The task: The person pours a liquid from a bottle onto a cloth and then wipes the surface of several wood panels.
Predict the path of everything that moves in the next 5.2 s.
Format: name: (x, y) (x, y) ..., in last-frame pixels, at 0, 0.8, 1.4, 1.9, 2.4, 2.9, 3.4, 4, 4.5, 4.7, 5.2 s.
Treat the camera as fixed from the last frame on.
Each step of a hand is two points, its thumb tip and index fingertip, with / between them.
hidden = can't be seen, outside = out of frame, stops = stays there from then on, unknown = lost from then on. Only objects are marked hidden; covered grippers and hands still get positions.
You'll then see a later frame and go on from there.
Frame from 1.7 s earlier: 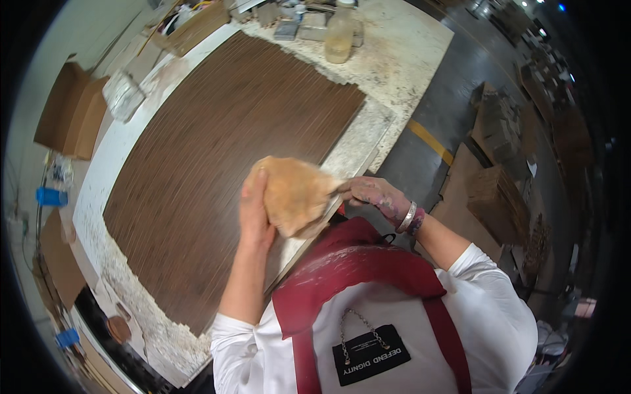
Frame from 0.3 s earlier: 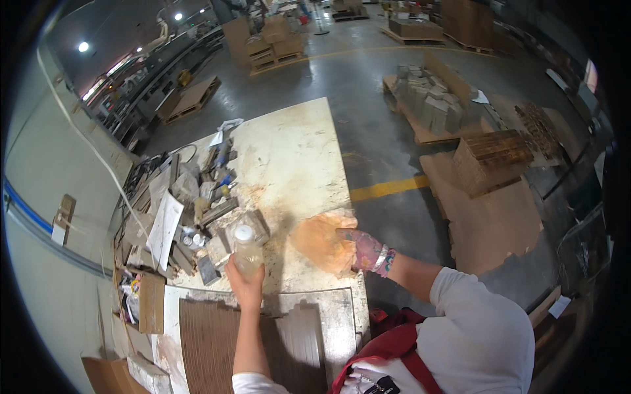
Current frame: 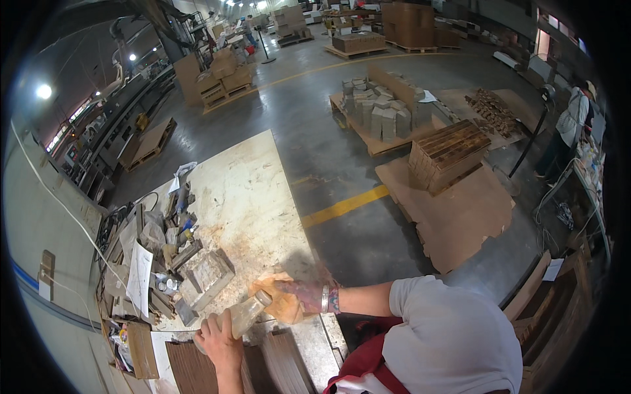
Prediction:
orange-stained cloth: (279, 298) (287, 293) (293, 286) (278, 345) (266, 317) (275, 309) (255, 362) (259, 321) (286, 312) (269, 374) (264, 344)
clear plastic bottle with white cap: (240, 317) (228, 335) (200, 308) (205, 308) stops
batch of narrow brown wood panels: (246, 372) (246, 372) (246, 372) (246, 372) (246, 372) (246, 372) (246, 372) (246, 372) outside outside outside
left hand: (235, 332)/(225, 311) (227, 341)/(225, 319) (217, 307)/(194, 306) outside/(299, 390) outside/(299, 386) outside outside outside outside stops
right hand: (275, 282)/(265, 287) (289, 271)/(275, 279) (295, 261)/(284, 270) (281, 343)/(273, 341) (270, 321)/(266, 317) (265, 314)/(261, 304) (263, 363)/(263, 364) (270, 329)/(266, 325) (270, 316)/(270, 309) (279, 370)/(276, 369) (272, 341)/(270, 341)

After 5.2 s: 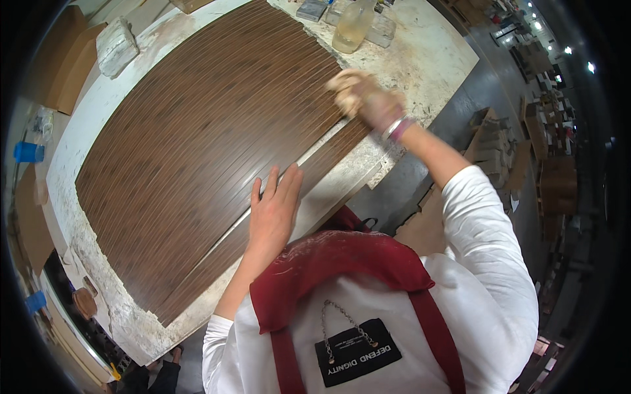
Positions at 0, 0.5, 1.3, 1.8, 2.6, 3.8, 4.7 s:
orange-stained cloth: (349, 92) (350, 84) (307, 113) (316, 106) (336, 93) (325, 105) (373, 90)
batch of narrow brown wood panels: (212, 148) (211, 147) (207, 157) (208, 160) (212, 154) (211, 157) (213, 149)
left hand: (296, 204)/(299, 173) (289, 212)/(290, 184) (286, 214)/(275, 175) stops
right hand: (359, 99)/(355, 97) (349, 101)/(346, 88) (312, 137)/(309, 136) (324, 113)/(318, 116) (321, 117)/(322, 111) (327, 119)/(326, 118) (365, 80)/(367, 75)

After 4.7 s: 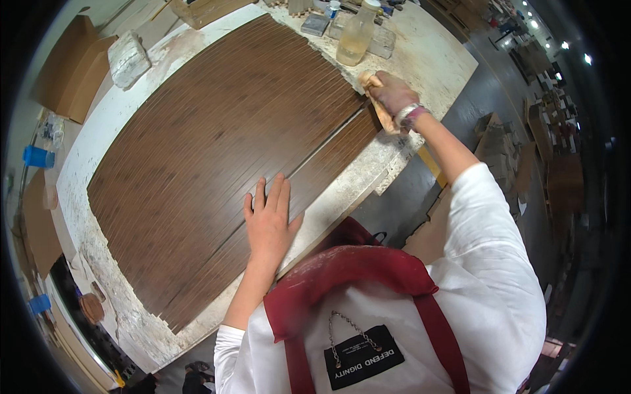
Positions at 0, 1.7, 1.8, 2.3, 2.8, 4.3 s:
orange-stained cloth: (377, 98) (340, 109) (339, 105) (396, 103) (389, 102) (352, 67)
batch of narrow brown wood panels: (225, 160) (223, 161) (223, 161) (223, 161) (211, 180) (242, 137)
left hand: (296, 216)/(285, 181) (298, 210)/(288, 175) (298, 210)/(288, 175) (157, 297)/(135, 297) (150, 314)/(151, 300) (239, 178)/(223, 148)
right hand: (368, 89)/(370, 85) (350, 116)/(350, 115) (344, 117)/(342, 113) (399, 85)/(391, 78) (391, 82)/(383, 79) (345, 65)/(343, 63)

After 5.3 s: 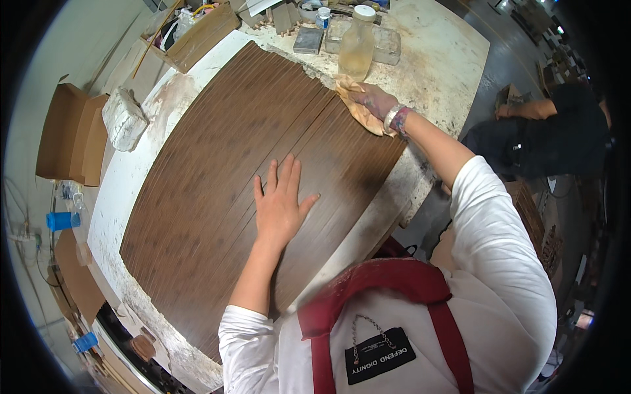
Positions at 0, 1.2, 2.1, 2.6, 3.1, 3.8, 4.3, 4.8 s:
orange-stained cloth: (357, 104) (311, 115) (349, 88) (299, 98) (280, 110) (251, 134) (260, 74) (307, 72)
batch of narrow brown wood panels: (254, 195) (254, 195) (254, 195) (254, 195) (251, 186) (248, 187) (257, 178) (257, 178)
left hand: (312, 196)/(293, 161) (276, 199)/(252, 173) (269, 199)/(249, 173) (251, 196)/(232, 173) (181, 153)/(163, 150) (182, 154)/(164, 150) (181, 156)/(164, 152) (183, 153)/(164, 146)
right hand: (346, 92)/(344, 87) (324, 109)/(323, 115) (337, 84)/(327, 92) (303, 114)/(302, 114) (277, 117)/(267, 114) (257, 116)/(245, 118) (254, 90)/(256, 86) (296, 62)/(299, 57)

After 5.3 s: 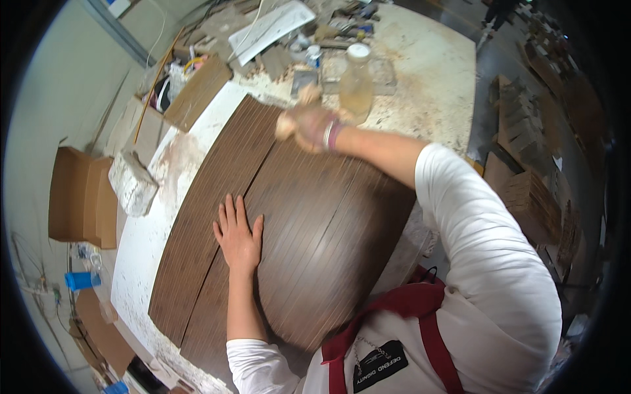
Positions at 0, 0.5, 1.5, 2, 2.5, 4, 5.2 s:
orange-stained cloth: (295, 120) (382, 189) (392, 170) (427, 148) (429, 139) (423, 143) (283, 163)
clear plastic bottle with white cap: (356, 86) (356, 86) (356, 86) (341, 87) (394, 119) (362, 107) (366, 82)
left hand: (259, 217)/(237, 198) (276, 205)/(259, 183) (372, 116)/(369, 117) (350, 89)/(321, 68) (383, 129)/(407, 106) (354, 112)/(380, 95) (242, 250)/(212, 238)
right hand: (285, 124)/(285, 134) (380, 176)/(364, 177) (410, 152)/(390, 150) (441, 132)/(425, 129) (435, 128)/(419, 125) (438, 118)/(417, 117) (298, 179)/(287, 165)

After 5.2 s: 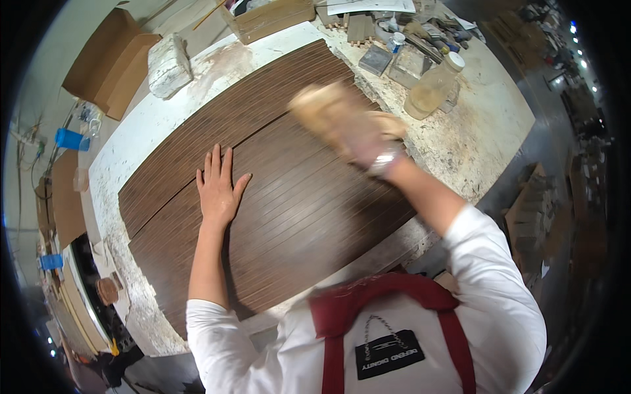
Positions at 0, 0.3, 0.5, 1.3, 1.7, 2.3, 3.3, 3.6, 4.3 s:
orange-stained cloth: (327, 111) (347, 89) (331, 98) (367, 101) (342, 103) (354, 97) (240, 133) (256, 109) (287, 99)
right hand: (333, 133)/(329, 116) (343, 96)/(344, 94) (332, 103)/(327, 103) (366, 101)/(359, 102) (341, 107)/(332, 109) (354, 97)/(355, 92) (241, 125)/(241, 124) (251, 119)/(250, 118) (276, 115)/(271, 118)

